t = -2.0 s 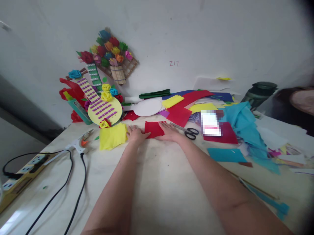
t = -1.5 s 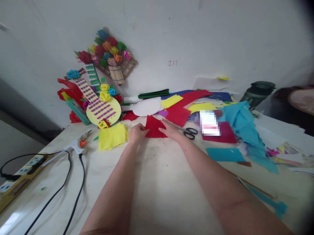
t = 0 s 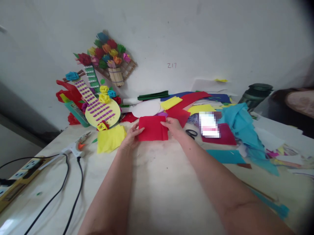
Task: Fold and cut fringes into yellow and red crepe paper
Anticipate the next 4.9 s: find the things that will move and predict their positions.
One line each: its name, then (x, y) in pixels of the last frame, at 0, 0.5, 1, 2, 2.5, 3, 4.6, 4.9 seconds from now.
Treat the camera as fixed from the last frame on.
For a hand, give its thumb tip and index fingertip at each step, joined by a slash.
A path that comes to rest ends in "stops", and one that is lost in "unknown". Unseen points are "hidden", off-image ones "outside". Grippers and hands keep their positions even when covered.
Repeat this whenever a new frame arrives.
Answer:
small red crepe paper square stack: (153, 129) (154, 141) (155, 138) (153, 143) (155, 142) (155, 142) (156, 135) (156, 135)
left hand: (144, 129)/(143, 123) (146, 131)/(146, 130) (146, 135)/(145, 129) (151, 132)/(149, 134) (147, 135)/(150, 132) (150, 135)/(152, 132) (153, 126)/(153, 122) (153, 126)/(153, 123)
right hand: (161, 123)/(163, 124) (157, 132)/(160, 132) (158, 129)/(160, 128) (157, 132)/(155, 131) (160, 131)/(158, 129) (160, 131)/(158, 130) (156, 129)/(157, 125) (155, 129)/(156, 126)

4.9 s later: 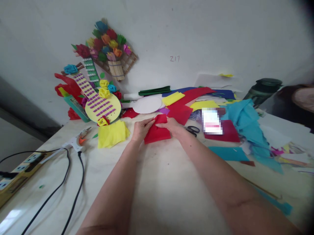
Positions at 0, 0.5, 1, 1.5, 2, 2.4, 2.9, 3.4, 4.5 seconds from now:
left hand: (154, 122)/(155, 118) (151, 119)/(152, 124) (154, 120)/(152, 127) (151, 118)/(151, 124) (154, 121)/(152, 127) (148, 119)/(148, 124) (149, 120)/(149, 123) (149, 121)/(149, 123) (157, 129)/(149, 114)
right hand: (157, 125)/(158, 122) (157, 124)/(156, 120) (157, 122)/(158, 118) (156, 124)/(156, 120) (156, 129)/(156, 126) (157, 121)/(155, 120) (158, 121)/(156, 115) (160, 123)/(155, 123) (161, 119)/(161, 117)

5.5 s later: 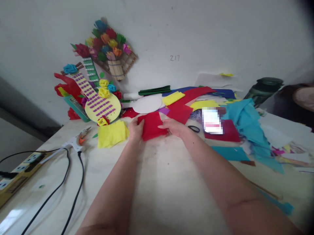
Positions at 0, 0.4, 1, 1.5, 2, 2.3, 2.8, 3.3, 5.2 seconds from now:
small red crepe paper square stack: (152, 126) (151, 122) (154, 132) stops
long red crepe paper strip: (130, 113) (130, 113) (130, 113) (130, 113) (130, 113) (130, 113) (140, 109) (140, 115) (138, 116)
left hand: (144, 120)/(143, 119) (141, 120)/(138, 115) (143, 127)/(139, 120) (157, 133)/(156, 125) (144, 125)/(145, 121) (140, 120)/(137, 119) (134, 106)/(134, 109) (142, 122)/(139, 121) (131, 112)/(132, 107)
right hand: (158, 127)/(158, 125) (162, 124)/(161, 122) (162, 128)/(161, 120) (160, 122)/(158, 116) (147, 133)/(149, 126) unknown

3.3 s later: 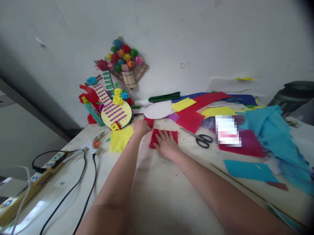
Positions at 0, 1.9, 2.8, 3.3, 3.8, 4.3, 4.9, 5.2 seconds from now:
long red crepe paper strip: (149, 122) (147, 123) (156, 136) (167, 175) (181, 181) (179, 183) (183, 186) (182, 181)
shorter creased red crepe paper strip: hidden hidden (156, 116) (162, 141) (189, 166) (187, 167) (189, 159) (191, 151)
left hand: (151, 128)/(148, 128) (141, 118)/(142, 114) (147, 125)/(147, 117) (162, 148)/(165, 146) (160, 162)/(158, 156) (164, 166)/(162, 154) (165, 167)/(157, 159) (163, 163)/(160, 155)

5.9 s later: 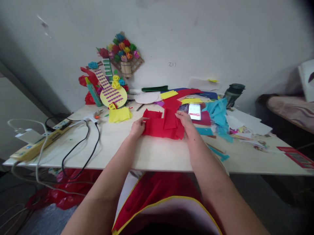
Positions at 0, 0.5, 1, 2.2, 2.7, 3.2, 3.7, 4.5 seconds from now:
shorter creased red crepe paper strip: (170, 119) (171, 119) (174, 119) (176, 117) (175, 116) (174, 116) (174, 118) (179, 118)
left hand: (146, 123)/(148, 120) (152, 128)/(148, 128) (143, 123)/(140, 115) (144, 125)/(147, 119) (143, 125)/(142, 118) (143, 122)/(139, 118) (135, 115)/(135, 120) (139, 121)/(138, 121)
right hand: (175, 114)/(175, 114) (177, 113)/(176, 114) (180, 113)/(180, 113) (182, 112)/(183, 112) (183, 112)/(183, 112) (182, 112)/(182, 113) (183, 112)/(182, 114) (186, 112)/(186, 113)

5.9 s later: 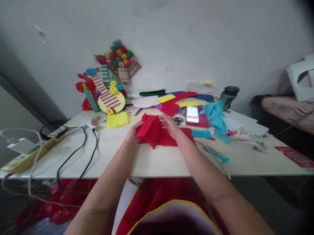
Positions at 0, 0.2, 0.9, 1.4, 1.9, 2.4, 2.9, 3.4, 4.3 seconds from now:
long red crepe paper strip: (167, 138) (167, 138) (167, 138) (167, 138) (167, 138) (167, 138) (167, 138) (161, 141) (175, 133)
shorter creased red crepe paper strip: (150, 129) (150, 129) (153, 129) (151, 128) (155, 127) (154, 127) (139, 123) (136, 127) (132, 134)
left hand: (145, 123)/(148, 119) (144, 122)/(147, 119) (146, 122)/(145, 118) (140, 120)/(140, 120) (137, 121)/(136, 122) (138, 122)/(136, 116) (125, 117)/(126, 116) unknown
right hand: (164, 116)/(160, 116) (159, 121)/(155, 122) (160, 123)/(161, 123) (164, 121)/(166, 120) (169, 118)/(171, 118) (168, 119)/(169, 119) (168, 118)/(165, 115) (160, 135)/(166, 132) (172, 118)/(173, 120)

